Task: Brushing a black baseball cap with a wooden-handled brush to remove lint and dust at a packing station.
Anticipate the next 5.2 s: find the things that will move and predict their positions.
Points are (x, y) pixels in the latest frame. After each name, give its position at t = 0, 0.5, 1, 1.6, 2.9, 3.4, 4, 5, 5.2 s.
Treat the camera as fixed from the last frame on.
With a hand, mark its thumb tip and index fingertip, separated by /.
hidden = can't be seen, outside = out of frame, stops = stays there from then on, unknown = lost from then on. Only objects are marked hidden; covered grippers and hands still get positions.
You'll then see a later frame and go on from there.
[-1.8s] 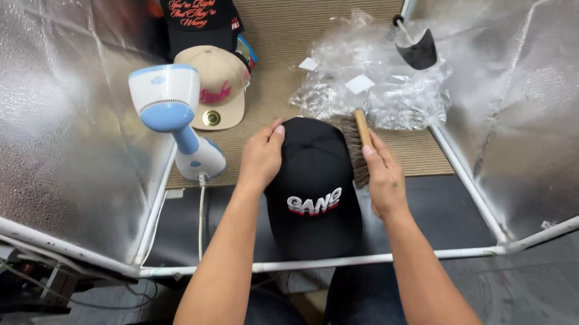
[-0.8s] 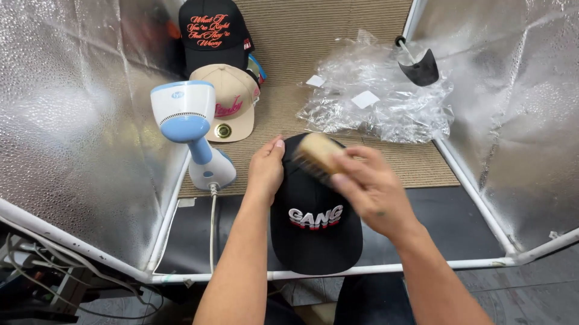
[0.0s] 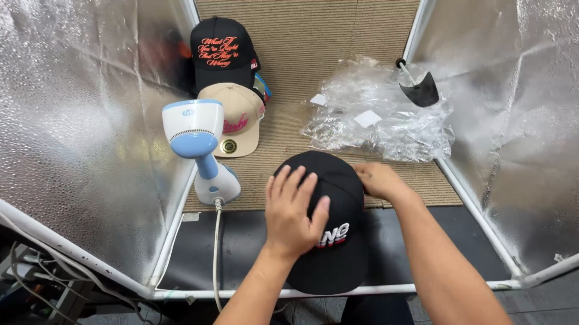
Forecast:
wooden-handled brush: (328, 154) (332, 144) (311, 156) (308, 142) (368, 189) (374, 189) (326, 203) (382, 204) (350, 244)
left hand: (327, 197)/(314, 173) (348, 221)/(333, 193) (347, 219)/(331, 194) (344, 218)/(329, 195) (348, 222)/(333, 195) (346, 222)/(331, 195) (317, 220)/(312, 193) (317, 221)/(320, 198) (316, 218)/(319, 198)
right hand: (346, 161)/(343, 161) (336, 146)/(333, 141) (330, 159)/(323, 146) (314, 141)/(308, 139) (371, 185)/(367, 176) (377, 197)/(380, 184) (338, 235)/(344, 204) (368, 223)/(397, 200) (352, 254)/(367, 228)

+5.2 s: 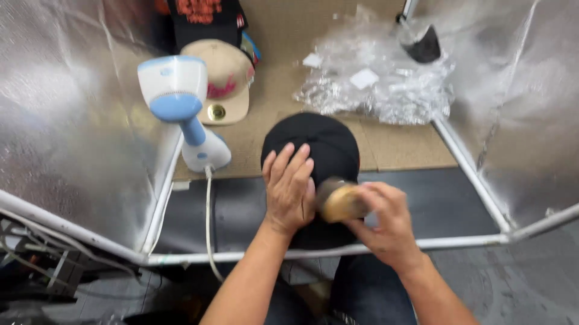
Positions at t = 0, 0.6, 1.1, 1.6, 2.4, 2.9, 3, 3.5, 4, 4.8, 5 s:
wooden-handled brush: (343, 202) (343, 205) (326, 142) (373, 136) (313, 121) (352, 102) (313, 111) (347, 100) (361, 146) (324, 109) (363, 150)
right hand: (344, 212)/(360, 186) (354, 207)/(352, 189) (340, 165)/(336, 154) (374, 143)/(377, 124) (329, 127)/(331, 107) (355, 110)/(355, 107) (330, 120)/(329, 105) (350, 102)/(348, 103) (343, 122)/(343, 137) (334, 110)/(334, 104) (355, 130)/(352, 135)

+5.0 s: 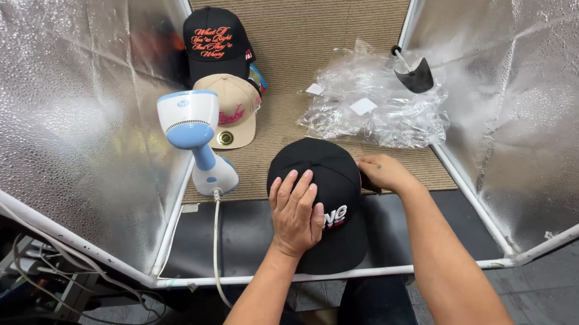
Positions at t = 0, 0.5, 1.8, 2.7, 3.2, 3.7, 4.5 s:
wooden-handled brush: (365, 178) (334, 138) (364, 189) (370, 186) (381, 176) (271, 289) (407, 204)
left hand: (320, 206)/(317, 186) (321, 206)/(317, 185) (323, 204)/(319, 184) (300, 154)/(303, 143) stops
right hand: (356, 159)/(354, 163) (338, 133)/(335, 135) (371, 175)/(366, 168) (371, 195)/(388, 174) (376, 190)/(395, 173) (278, 297)/(288, 286) (406, 234)/(406, 216)

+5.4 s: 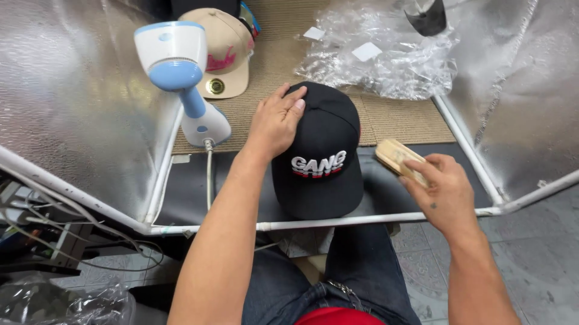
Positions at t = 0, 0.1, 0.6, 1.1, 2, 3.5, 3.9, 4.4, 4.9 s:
wooden-handled brush: (400, 162) (370, 179) (360, 190) (275, 216) (315, 144) (260, 97) (273, 90) (265, 127) (265, 131)
left hand: (299, 102)/(304, 89) (298, 101)/(304, 89) (300, 101)/(305, 90) (301, 101)/(306, 89) (301, 104)/(306, 91) (268, 104)/(255, 96) (283, 106)/(267, 93) (266, 125)/(256, 127) (269, 134)/(264, 137)
right hand: (398, 184)/(400, 166) (382, 205)/(380, 185) (376, 208)/(373, 187) (282, 234)/(279, 219) (340, 158)/(337, 138) (337, 125)/(344, 101) (321, 136)/(329, 113) stops

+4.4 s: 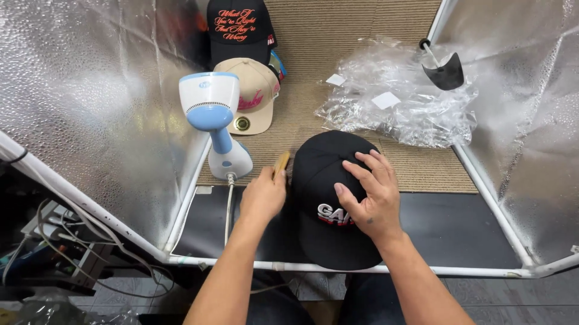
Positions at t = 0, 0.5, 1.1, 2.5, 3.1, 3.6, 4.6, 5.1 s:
wooden-handled brush: (282, 169) (282, 173) (281, 180) (338, 126) (361, 133) (319, 119) (286, 158) (294, 146)
left hand: (283, 168)/(274, 168) (286, 177)/(281, 178) (280, 184)/(277, 188) (329, 136)/(327, 123) (341, 139)/(340, 128) (319, 130)/(316, 128) (287, 147)/(283, 156) (290, 142)/(283, 141)
right hand: (335, 184)/(344, 164) (335, 183)/(345, 163) (335, 184)/(344, 165) (334, 186)/(338, 169) stops

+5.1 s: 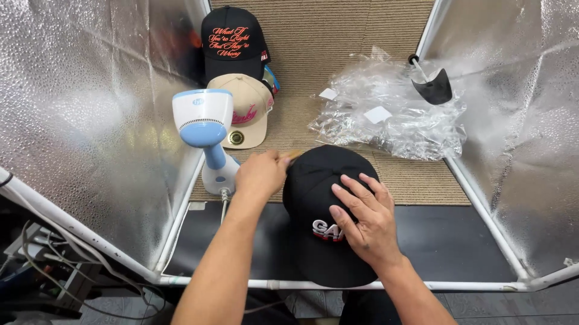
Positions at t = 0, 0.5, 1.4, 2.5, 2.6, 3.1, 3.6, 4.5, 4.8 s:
wooden-handled brush: (291, 158) (273, 174) (299, 184) (296, 198) (354, 240) (334, 225) (305, 167) (271, 190) (292, 167)
left hand: (287, 154)/(280, 152) (270, 177)/(262, 173) (300, 210)/(277, 182) (307, 228)/(280, 203) (340, 250)/(323, 220) (319, 240)/(301, 212) (309, 191)/(289, 168) (278, 200)/(265, 187) (297, 187)/(281, 170)
right hand: (334, 205)/(335, 185) (348, 196)/(344, 184) (331, 145)/(330, 140) (335, 146)/(328, 143) (335, 146)/(328, 143) (336, 145)/(327, 144) (353, 133)/(342, 135) (349, 134)/(338, 137) (352, 135)/(340, 140)

